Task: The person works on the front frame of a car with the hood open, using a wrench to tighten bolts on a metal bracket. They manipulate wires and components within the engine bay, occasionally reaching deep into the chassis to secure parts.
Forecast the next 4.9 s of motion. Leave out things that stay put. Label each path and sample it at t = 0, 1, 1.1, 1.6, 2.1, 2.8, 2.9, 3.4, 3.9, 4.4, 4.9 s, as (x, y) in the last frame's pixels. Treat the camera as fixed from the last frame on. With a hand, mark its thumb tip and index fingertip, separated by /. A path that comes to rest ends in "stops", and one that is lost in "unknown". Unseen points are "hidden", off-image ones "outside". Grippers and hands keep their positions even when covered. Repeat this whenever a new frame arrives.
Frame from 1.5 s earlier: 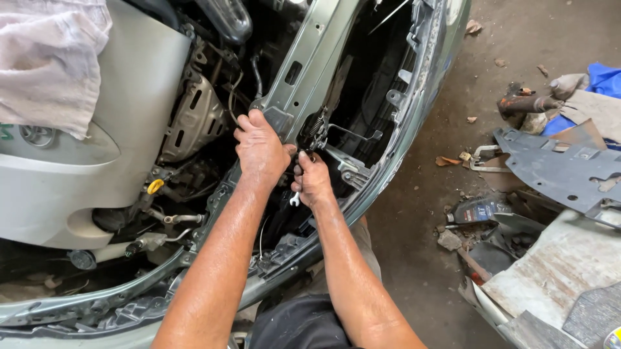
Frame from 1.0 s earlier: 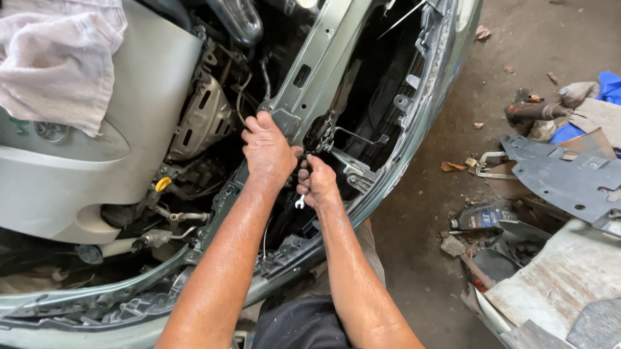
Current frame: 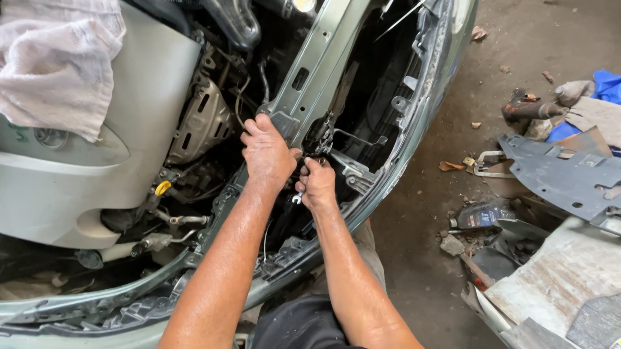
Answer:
small silver combination wrench: (302, 187) (301, 190) (302, 190) (303, 191) (307, 186) (299, 184) (298, 184) (292, 183) (306, 174) (295, 184) (304, 183)

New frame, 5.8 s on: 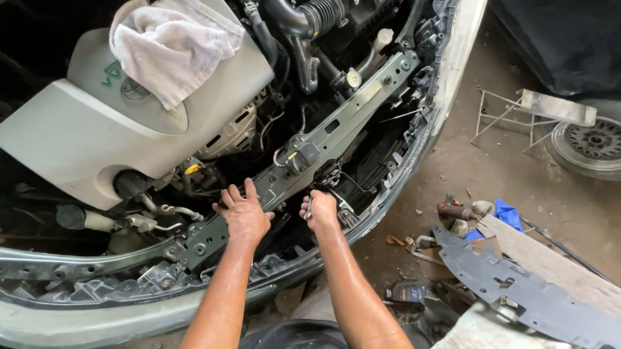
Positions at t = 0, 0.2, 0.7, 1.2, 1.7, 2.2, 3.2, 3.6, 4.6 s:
small silver combination wrench: (310, 207) (303, 209) (319, 207) (297, 209) (302, 216) (309, 119) (310, 124) (332, 122) hidden
left hand: (273, 216)/(245, 180) (274, 219)/(244, 183) (273, 217)/(245, 182) (271, 217)/(244, 183) (270, 216)/(242, 181) (271, 216)/(242, 184) (274, 215)/(246, 185) (285, 220)/(248, 194) (273, 292)/(238, 278)
right hand: (313, 193)/(311, 194) (310, 194)/(312, 193) (316, 190)/(315, 194) (307, 194)/(310, 193) (307, 193)/(302, 199) (307, 118)/(310, 115) (303, 127)/(308, 120) (327, 131)/(324, 128) (321, 203)/(320, 205)

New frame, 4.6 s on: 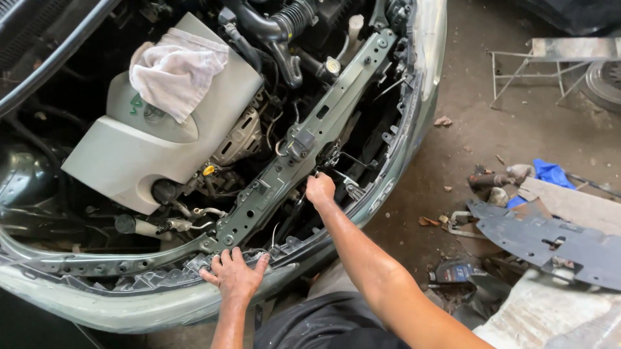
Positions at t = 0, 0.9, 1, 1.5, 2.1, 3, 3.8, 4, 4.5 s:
small silver combination wrench: hidden (309, 186) (309, 189) hidden hidden (289, 176) (297, 175) (289, 184) hidden
left hand: (266, 258)/(235, 249) (267, 256)/(237, 250) (267, 256)/(238, 251) (265, 255)/(236, 250) (312, 181)/(317, 179) (297, 175)/(306, 174) (305, 175)/(309, 175) (305, 176)/(310, 176) (301, 179)/(305, 178)
right hand: (310, 177)/(311, 179) (312, 174)/(311, 174) (312, 174)/(310, 173) (316, 174)/(316, 174) (317, 164)/(319, 166) (289, 196)/(288, 188) (302, 173)/(303, 169) (288, 190)/(288, 184) (284, 200)/(282, 196)

